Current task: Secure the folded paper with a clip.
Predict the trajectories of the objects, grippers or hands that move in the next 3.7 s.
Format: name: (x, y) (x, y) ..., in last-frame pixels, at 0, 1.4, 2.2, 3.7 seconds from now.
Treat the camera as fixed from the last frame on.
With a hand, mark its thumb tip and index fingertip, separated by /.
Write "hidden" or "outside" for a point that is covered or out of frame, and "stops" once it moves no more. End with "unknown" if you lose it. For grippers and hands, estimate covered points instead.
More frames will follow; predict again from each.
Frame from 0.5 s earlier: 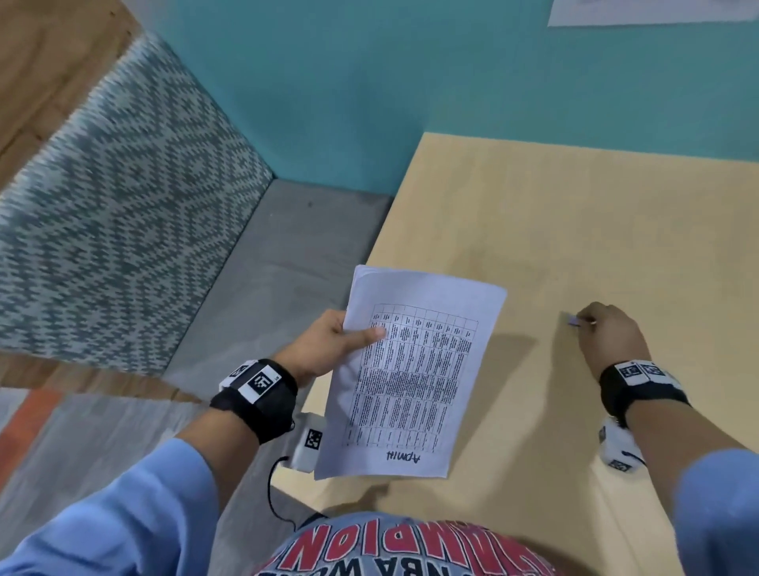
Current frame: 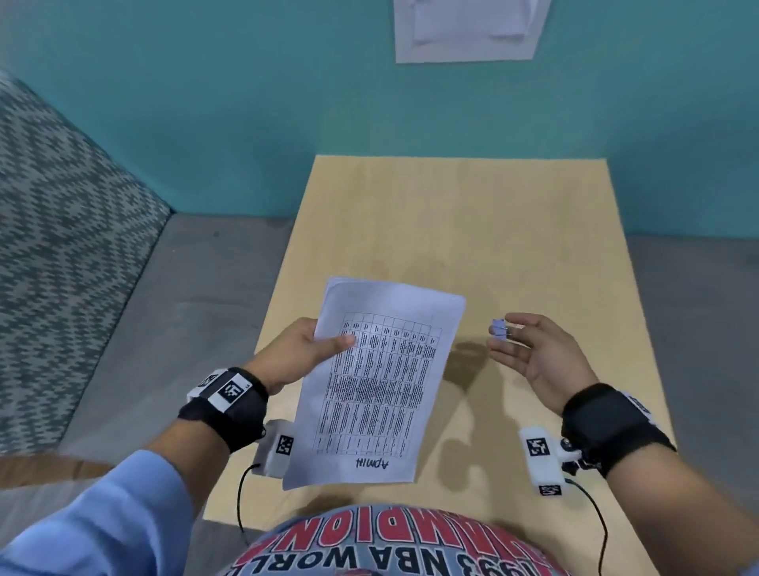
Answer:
stack of printed white paper: (374, 382) (431, 428) (437, 435) (458, 367)
small lavender binder clip: (499, 328) (507, 356) (496, 332) (468, 247)
left hand: (352, 337)/(357, 347) (402, 371)/(362, 401) (405, 371)/(411, 393) (408, 373)/(417, 351)
right hand: (514, 332)/(506, 321) (518, 372)/(521, 359) (501, 356)/(496, 353) (513, 380)/(504, 364)

